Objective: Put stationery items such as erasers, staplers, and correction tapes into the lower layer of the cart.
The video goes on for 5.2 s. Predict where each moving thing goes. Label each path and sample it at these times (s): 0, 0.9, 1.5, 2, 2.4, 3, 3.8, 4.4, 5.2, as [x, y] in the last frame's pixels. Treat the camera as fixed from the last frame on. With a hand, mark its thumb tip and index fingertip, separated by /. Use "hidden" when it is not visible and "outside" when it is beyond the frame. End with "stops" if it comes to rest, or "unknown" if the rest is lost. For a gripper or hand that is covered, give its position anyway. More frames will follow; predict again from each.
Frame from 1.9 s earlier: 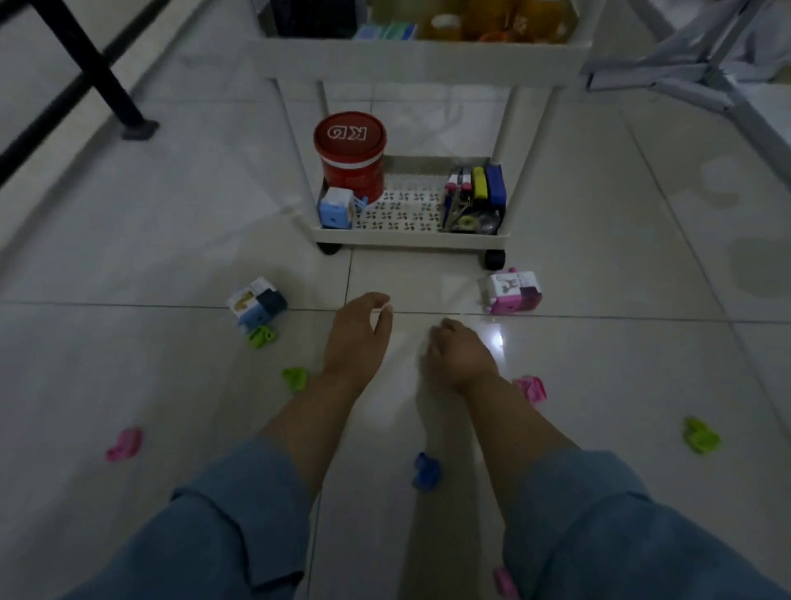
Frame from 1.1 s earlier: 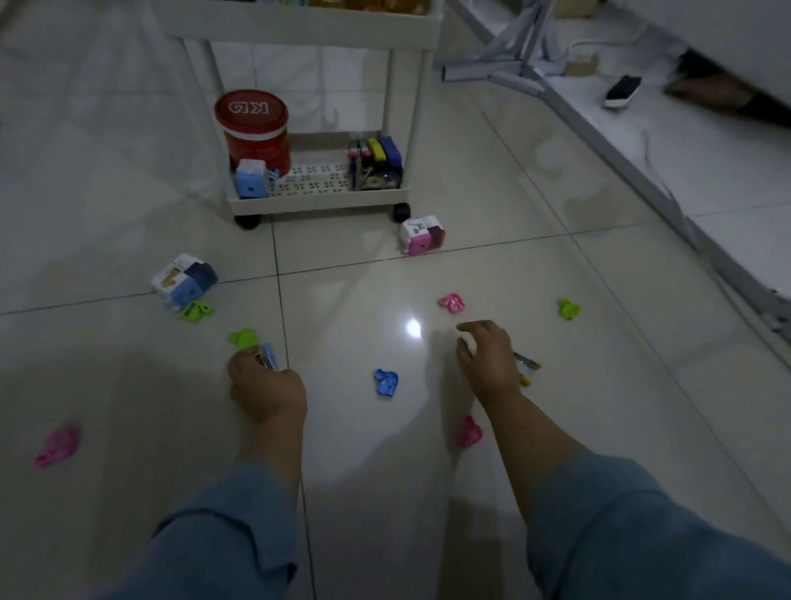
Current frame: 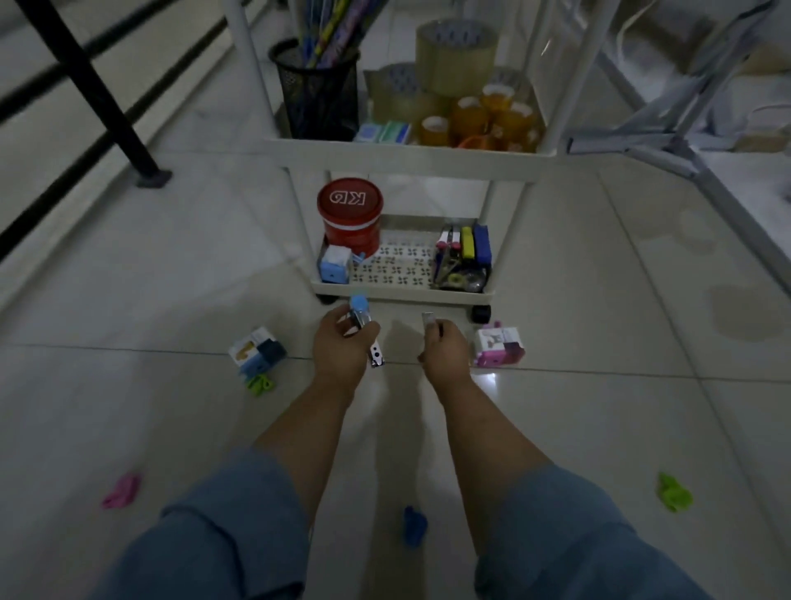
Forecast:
small light blue stapler: [362, 322] [397, 264] [389, 252] [386, 253] [389, 252] [399, 241] [416, 238] [427, 235] [425, 242]
small yellow stapler: [429, 324] [443, 273] [421, 248] [422, 246] [434, 235] stops
left hand: [373, 324]/[357, 308] [404, 255]/[400, 258] [392, 242]/[383, 244] [390, 244]/[380, 241] [393, 244]/[376, 235] [409, 238]/[398, 238] [420, 238]/[407, 256] [424, 232]/[426, 253] [370, 318]/[354, 308]
right hand: [431, 317]/[422, 334] [449, 265]/[443, 277] [422, 246]/[423, 246] [423, 252]/[424, 249] [433, 246]/[436, 223] [409, 379]/[420, 349] [407, 383]/[419, 354] [405, 384]/[418, 353] [472, 367]/[487, 321]

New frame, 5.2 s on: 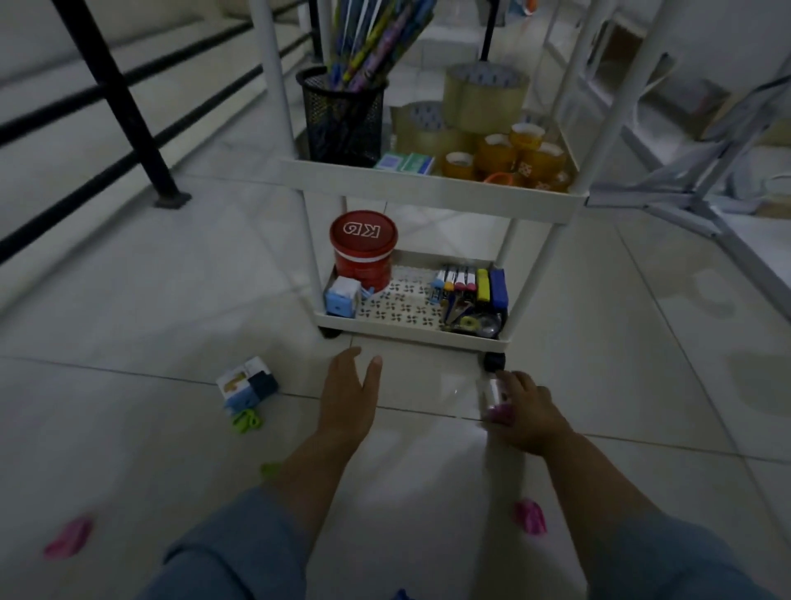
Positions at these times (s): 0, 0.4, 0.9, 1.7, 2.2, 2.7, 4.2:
pink and white box sharpener: [499, 400] [421, 359] [381, 348] [370, 299] stops
blue and white box sharpener: [247, 385] [247, 385] [247, 385] [247, 385] [266, 379] [340, 346] [396, 303]
left hand: [375, 356]/[358, 343] [377, 338]/[399, 355] [359, 314]/[385, 324] [315, 296]/[312, 293] [274, 380]/[248, 353] [350, 357]/[325, 332] [377, 405]/[377, 389]
right hand: [482, 420]/[501, 369] [410, 374]/[420, 352] [367, 368]/[378, 329] [355, 307]/[371, 277] [380, 368]/[396, 339] [405, 425]/[409, 390] [415, 427]/[415, 396]

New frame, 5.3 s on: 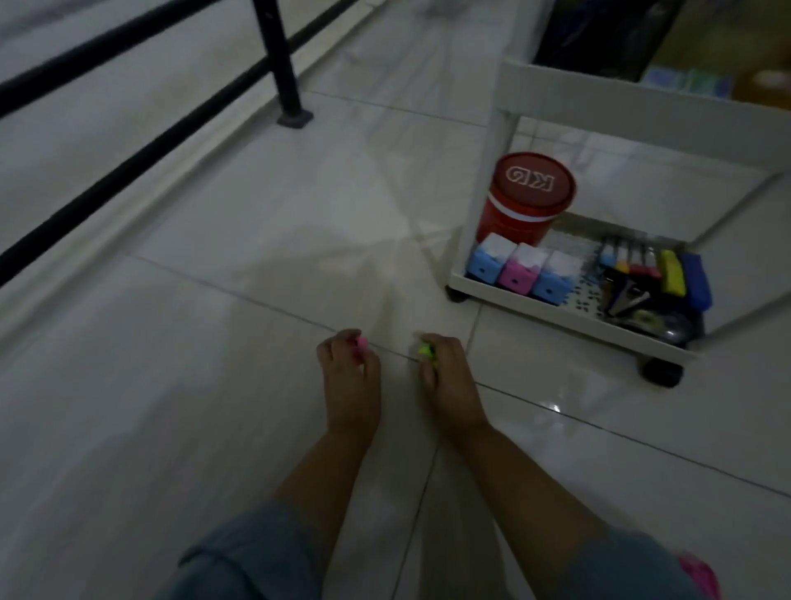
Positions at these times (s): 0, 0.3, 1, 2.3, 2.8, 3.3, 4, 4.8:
small green plastic sharpener: [426, 351] [622, 418] hidden hidden hidden hidden hidden hidden
small green plastic sharpener: hidden outside hidden outside outside outside outside [634, 303]
small pink plastic sharpener: [358, 345] [531, 390] hidden hidden hidden hidden hidden hidden
small pink plastic sharpener: [698, 575] [698, 575] hidden outside [556, 595] [540, 582] [550, 480] [539, 296]
small pink plastic sharpener: hidden hidden hidden outside outside outside outside [606, 405]
small dark blue plastic sharpener: outside outside outside outside outside [555, 584] [564, 474] hidden
left hand: [365, 344]/[359, 333] [535, 396]/[538, 391] outside/[701, 576] outside/[568, 599] outside outside/[560, 584] [586, 469]/[575, 471] [571, 271]/[570, 282]
right hand: [423, 353]/[420, 334] [620, 399]/[605, 399] outside outside outside outside [644, 581]/[633, 583] [653, 253]/[638, 277]

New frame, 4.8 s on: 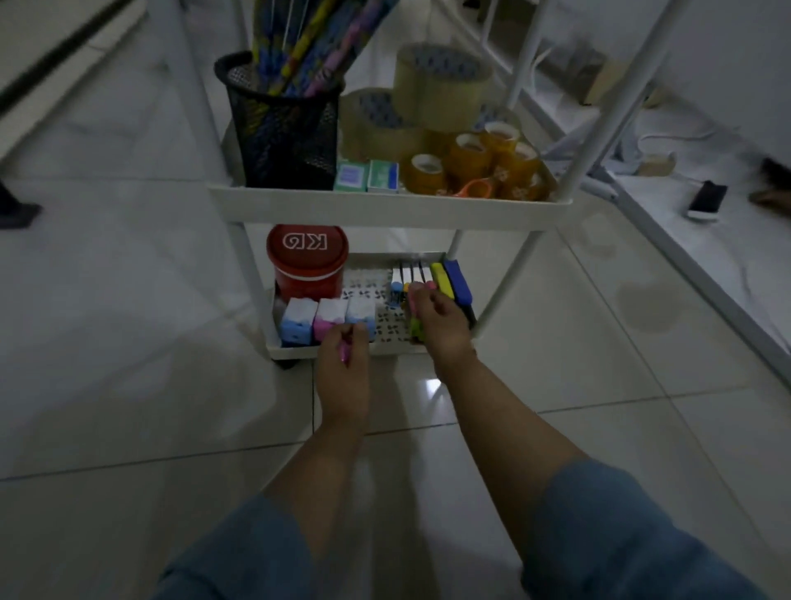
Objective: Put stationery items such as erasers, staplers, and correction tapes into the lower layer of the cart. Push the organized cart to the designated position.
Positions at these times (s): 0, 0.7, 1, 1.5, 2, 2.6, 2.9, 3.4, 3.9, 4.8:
white rolling cart: [386, 208] [386, 208] [386, 208] [386, 208] [386, 208] [386, 208] [386, 208] [386, 208] [386, 208] [420, 142]
small pink plastic sharpener: [345, 351] [344, 352] [385, 347] hidden hidden [392, 307] [392, 307] hidden hidden hidden
small pink plastic sharpener: [429, 414] [383, 328] [391, 322] [391, 322] [391, 322] [391, 322] [391, 322] hidden hidden hidden
left hand: [360, 323]/[365, 330] [359, 327]/[360, 330] [401, 333]/[409, 334] [407, 290]/[398, 289] [428, 309]/[419, 297] [423, 384]/[399, 368] [457, 237]/[397, 222] unknown
right hand: [414, 285]/[412, 307] [396, 298]/[390, 290] [440, 353]/[431, 343] [453, 452]/[463, 419] [453, 447]/[462, 413] [489, 406]/[493, 381] [629, 298]/[592, 287] unknown

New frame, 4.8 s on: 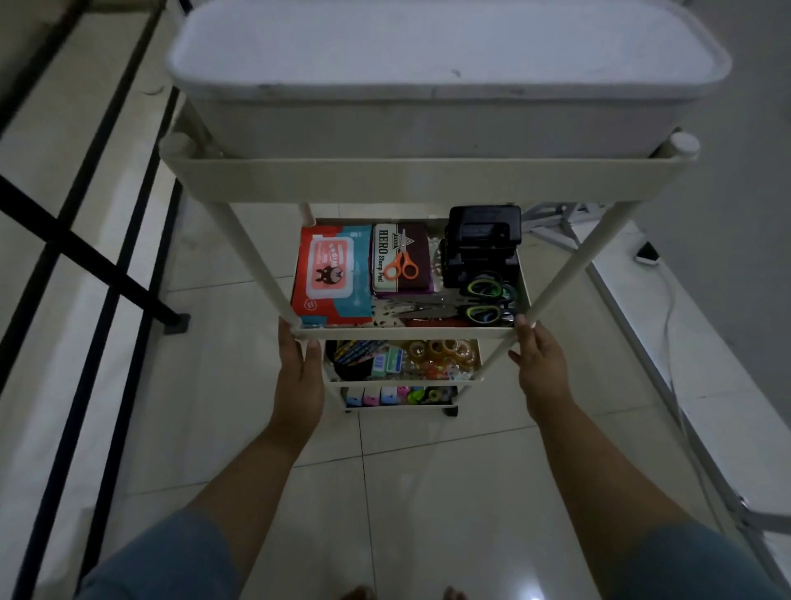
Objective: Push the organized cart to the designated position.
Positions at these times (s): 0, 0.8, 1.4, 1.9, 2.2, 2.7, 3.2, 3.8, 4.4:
white rolling cart: [410, 278] [496, 286] [533, 289] [569, 303] [572, 301] [603, 319] [662, 378] [772, 472] [790, 488]
left hand: [317, 339]/[300, 309] [392, 285]/[384, 259] [451, 266]/[440, 239] [470, 244]/[468, 223] [489, 234]/[488, 216] [509, 228]/[502, 225] [569, 247]/[563, 244] [690, 316]/[676, 309] [747, 375]/[720, 361]
right hand: [518, 315]/[503, 316] [593, 364]/[585, 355] [635, 369]/[626, 363] [643, 378]/[644, 372] [648, 379]/[657, 368] [665, 392]/[676, 389] [698, 451]/[716, 450] outside outside

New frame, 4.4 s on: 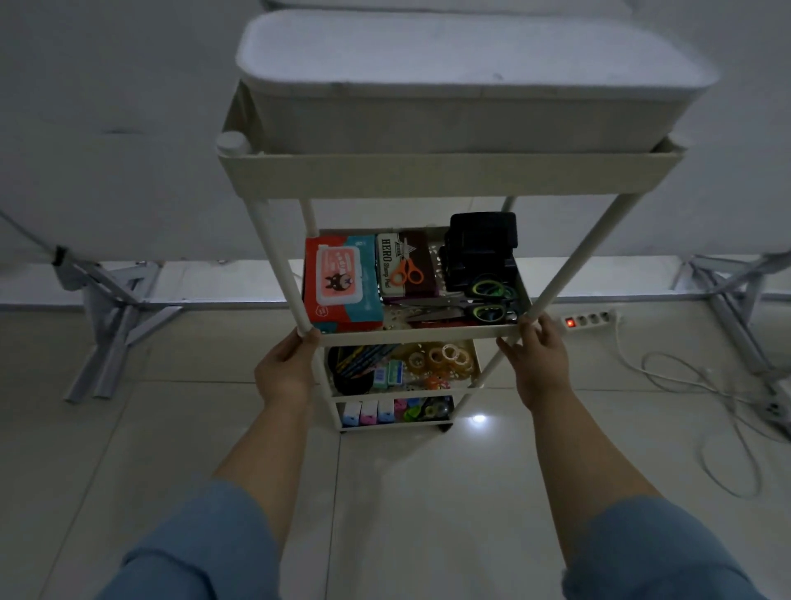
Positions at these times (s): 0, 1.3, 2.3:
white rolling cart: [418, 282] [432, 215] [429, 197]
left hand: [318, 328]/[304, 329] [344, 242]/[331, 245] [347, 227]/[335, 229]
right hand: [523, 318]/[525, 306] [520, 251]/[524, 243] [514, 229]/[520, 230]

